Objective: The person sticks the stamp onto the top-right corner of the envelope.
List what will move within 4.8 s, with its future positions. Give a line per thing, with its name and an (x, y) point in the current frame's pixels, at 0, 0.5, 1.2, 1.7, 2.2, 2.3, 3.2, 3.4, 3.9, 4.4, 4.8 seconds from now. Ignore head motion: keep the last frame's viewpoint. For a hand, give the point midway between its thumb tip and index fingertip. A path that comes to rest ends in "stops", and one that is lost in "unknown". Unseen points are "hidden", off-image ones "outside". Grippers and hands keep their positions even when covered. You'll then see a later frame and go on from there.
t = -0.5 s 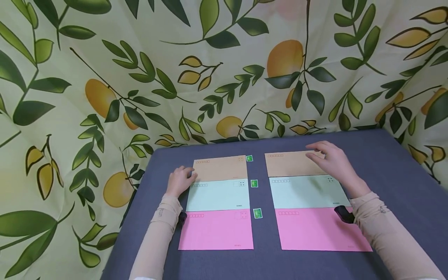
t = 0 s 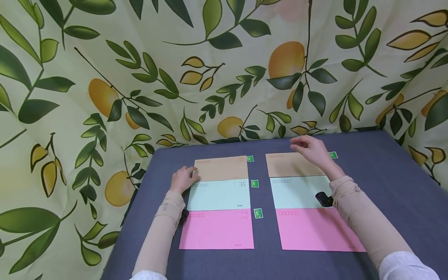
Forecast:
green postage stamp: (250, 159) (250, 159) (250, 159) (250, 158) (250, 160) (250, 159) (239, 158) stops
right hand: (295, 145) (274, 142) (254, 155) (254, 158) (256, 158) (255, 157) (244, 156) (242, 157) stops

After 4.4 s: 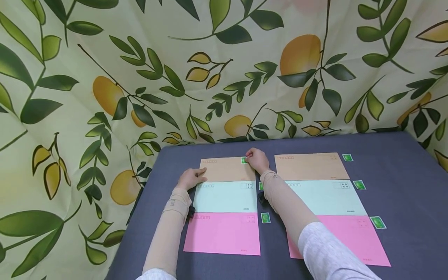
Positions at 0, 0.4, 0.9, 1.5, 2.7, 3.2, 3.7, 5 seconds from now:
left hand: (207, 174) (207, 173) (207, 173) (206, 173) (249, 164) (279, 168) (286, 173) (287, 172)
right hand: (248, 158) (249, 159) (247, 161) (247, 161) (285, 149) (315, 152) (336, 151) (359, 157)

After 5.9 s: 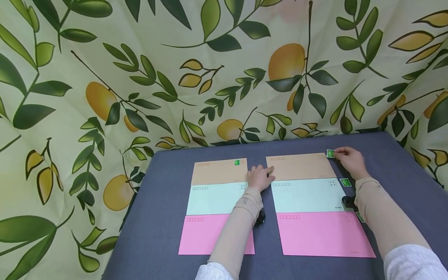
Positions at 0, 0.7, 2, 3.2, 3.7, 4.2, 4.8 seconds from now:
green postage stamp: (331, 154) (317, 155) stops
right hand: (340, 152) (326, 153) (327, 151) (326, 151) (325, 155) (322, 157) (321, 157)

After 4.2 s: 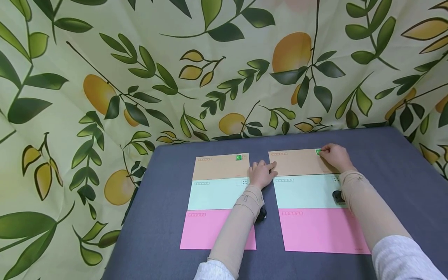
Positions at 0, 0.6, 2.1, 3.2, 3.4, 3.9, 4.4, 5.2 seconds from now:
left hand: (281, 167) (280, 167) (275, 166) (237, 173) (228, 177) (210, 188) (201, 196) (202, 197)
right hand: (326, 153) (325, 153) (325, 145) (275, 152) (268, 159) (259, 173) (258, 181) (260, 183)

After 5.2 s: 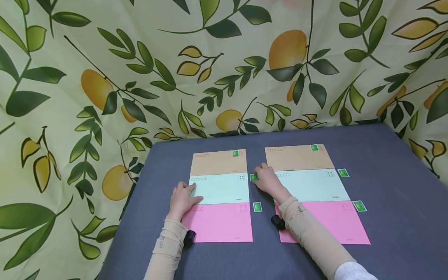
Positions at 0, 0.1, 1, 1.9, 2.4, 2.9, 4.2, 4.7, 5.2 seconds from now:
green postage stamp: (254, 177) (254, 178) (254, 179) (247, 172) (237, 175) stops
right hand: (256, 178) (257, 178) (260, 179) (251, 170) (241, 170) (239, 174) (238, 174) (239, 176) (236, 178)

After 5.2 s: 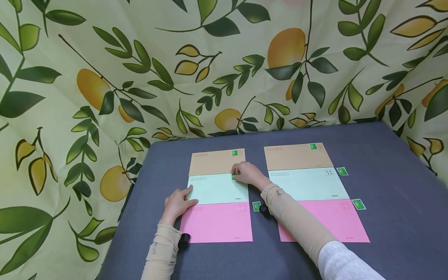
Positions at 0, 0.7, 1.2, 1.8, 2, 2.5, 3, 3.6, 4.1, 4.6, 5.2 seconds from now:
left hand: (195, 195) (195, 195) (195, 195) (194, 196) (195, 194) (212, 185) (236, 182) (263, 187) (271, 192) (278, 198) (279, 198)
right hand: (235, 178) (235, 178) (235, 178) (235, 178) (235, 177) (239, 172) (258, 169) (288, 165) (322, 160) (340, 162) (348, 167)

